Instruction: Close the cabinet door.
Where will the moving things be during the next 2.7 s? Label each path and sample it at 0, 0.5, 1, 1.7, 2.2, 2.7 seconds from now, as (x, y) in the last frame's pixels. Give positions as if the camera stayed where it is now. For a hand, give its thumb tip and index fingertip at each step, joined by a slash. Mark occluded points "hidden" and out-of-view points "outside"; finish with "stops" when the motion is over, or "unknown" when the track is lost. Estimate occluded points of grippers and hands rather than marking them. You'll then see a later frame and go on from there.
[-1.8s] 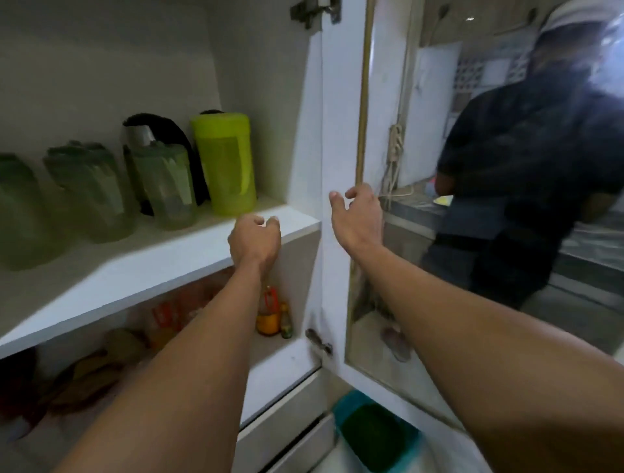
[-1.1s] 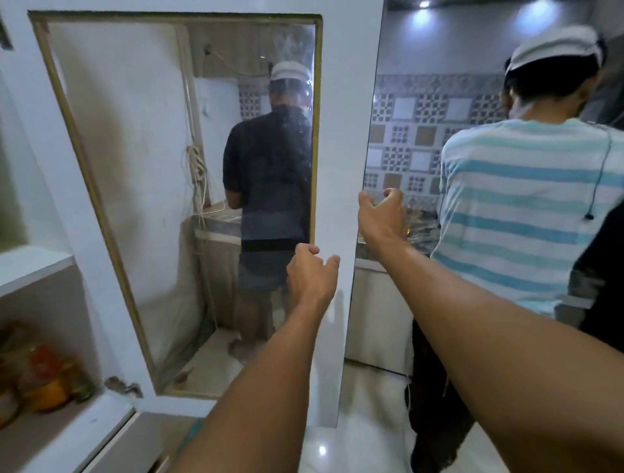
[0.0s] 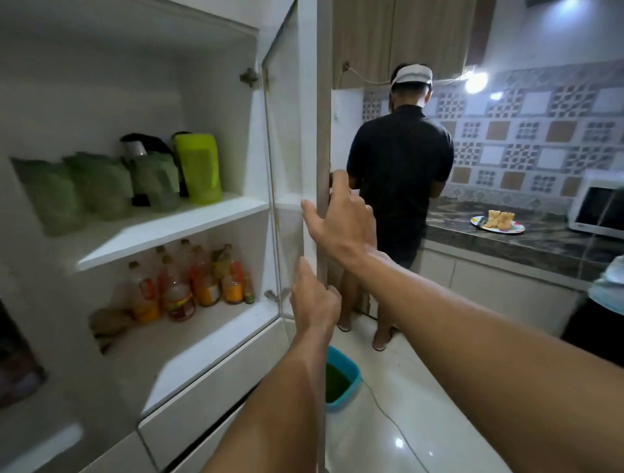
wood-framed glass cabinet door: (295, 195) (202, 205) (190, 189) (179, 181) stops
left hand: (330, 285)/(310, 261) (132, 293)/(118, 289) (94, 271)/(65, 274) (81, 257)/(73, 263) stops
right hand: (303, 197)/(323, 186) (95, 230)/(77, 195) (74, 212)/(27, 190) (64, 208)/(31, 151) (65, 214)/(32, 152) (65, 216)/(29, 154)

